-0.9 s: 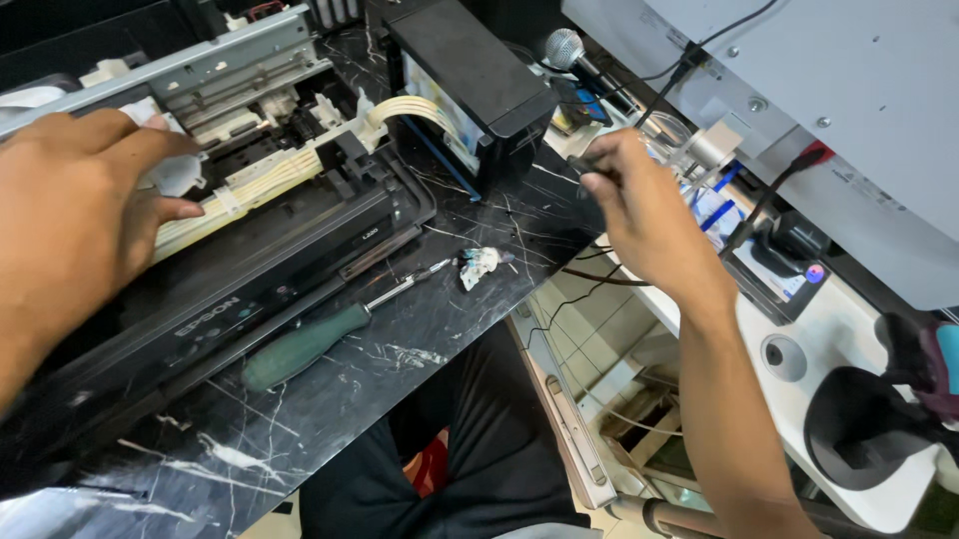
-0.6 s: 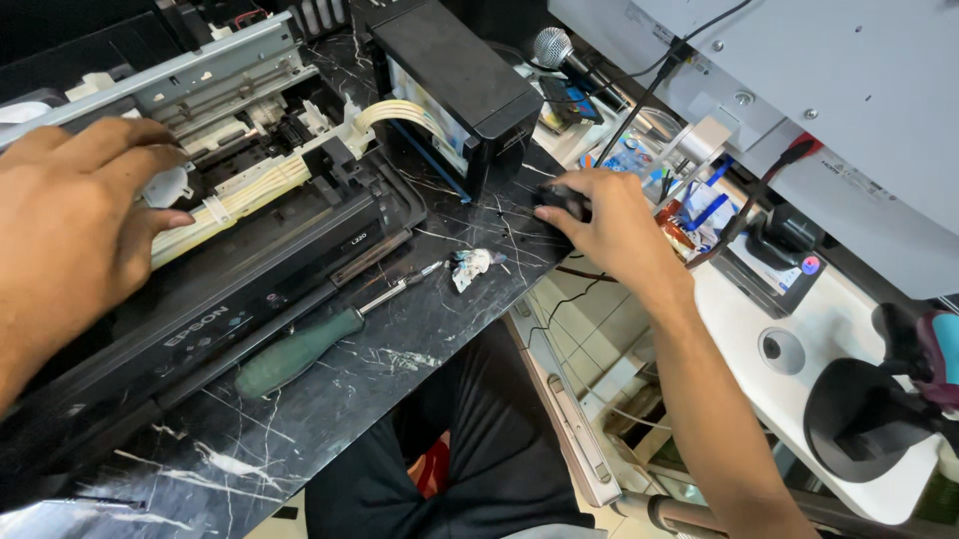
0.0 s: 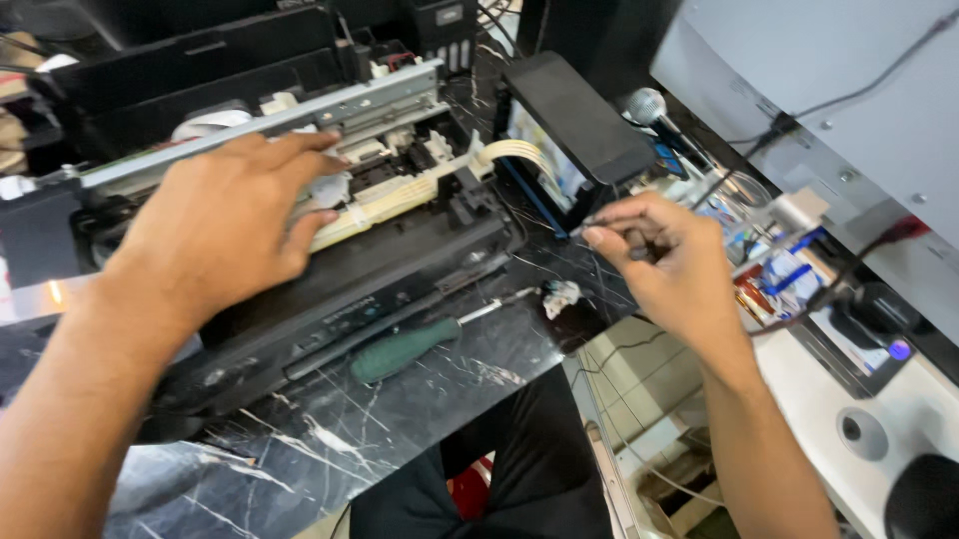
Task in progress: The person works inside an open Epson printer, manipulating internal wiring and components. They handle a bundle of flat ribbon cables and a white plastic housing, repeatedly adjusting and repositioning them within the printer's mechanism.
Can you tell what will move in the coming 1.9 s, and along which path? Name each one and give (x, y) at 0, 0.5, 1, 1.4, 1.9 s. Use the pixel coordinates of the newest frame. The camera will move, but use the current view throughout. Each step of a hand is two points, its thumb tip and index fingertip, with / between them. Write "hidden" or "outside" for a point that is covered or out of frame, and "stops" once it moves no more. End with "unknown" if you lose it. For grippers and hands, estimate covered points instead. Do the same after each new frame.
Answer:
small black screwdriver: (638, 243) (449, 100) (356, 101) (339, 126) (339, 126)
left hand: (327, 215)/(334, 162) (322, 225)/(331, 174) (308, 232)/(333, 192) (304, 215)/(322, 203) (312, 210)/(315, 203)
right hand: (586, 233)/(591, 224) (372, 113)/(368, 91) (306, 117)/(306, 108) (292, 135)/(302, 134) (295, 135)/(308, 134)

